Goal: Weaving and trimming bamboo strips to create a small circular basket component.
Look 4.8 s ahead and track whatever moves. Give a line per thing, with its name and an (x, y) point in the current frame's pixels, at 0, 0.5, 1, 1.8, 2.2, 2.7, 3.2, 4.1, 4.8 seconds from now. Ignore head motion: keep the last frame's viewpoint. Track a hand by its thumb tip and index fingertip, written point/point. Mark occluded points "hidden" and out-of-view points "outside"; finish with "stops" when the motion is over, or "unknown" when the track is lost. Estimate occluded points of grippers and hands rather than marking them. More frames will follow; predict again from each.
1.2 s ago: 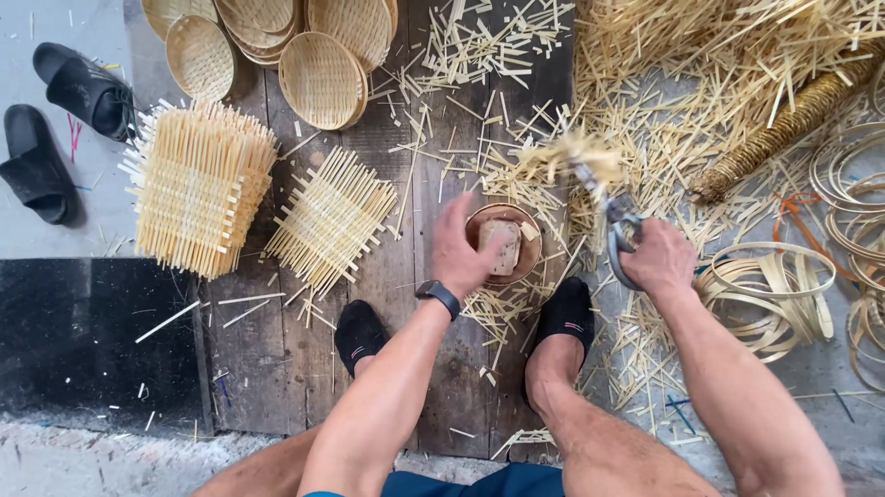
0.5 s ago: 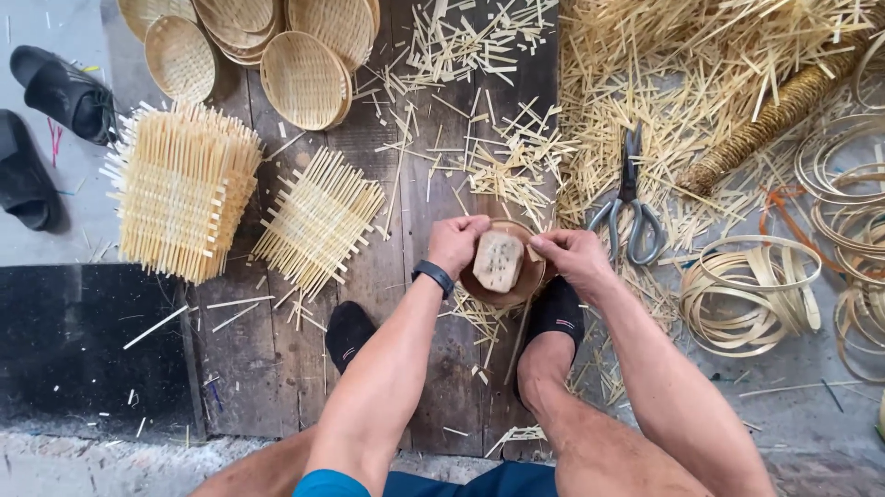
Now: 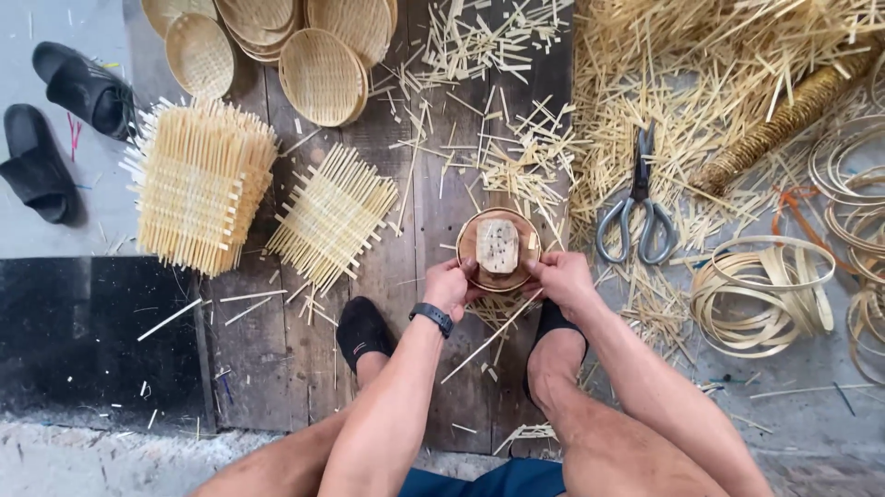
round wooden mold with block handle: (498, 247) (514, 264) (518, 272) (500, 265) (482, 264) (483, 251) hidden hidden hidden
small round woven bamboo basket: (498, 253) (500, 269) (474, 268) hidden hidden hidden hidden hidden hidden
flat woven bamboo mat: (333, 218) (333, 218) (333, 218) (333, 218) (320, 222) (417, 186) (472, 248) (475, 245) (460, 241)
left hand: (471, 257)/(479, 258) (499, 242)/(500, 236) (458, 229)/(458, 238) (471, 251)/(474, 264) (361, 260)/(313, 220) (418, 259)/(417, 243) (462, 316)/(471, 299) (414, 253)/(389, 244) (455, 288)/(450, 285)
right hand: (527, 260)/(527, 272) (500, 278)/(522, 262) (530, 272)/(532, 271) (544, 261)/(516, 254) (518, 269)/(510, 264) (520, 252)/(511, 253) (525, 249)/(512, 241) (503, 263)/(511, 248) (555, 249)/(578, 231)

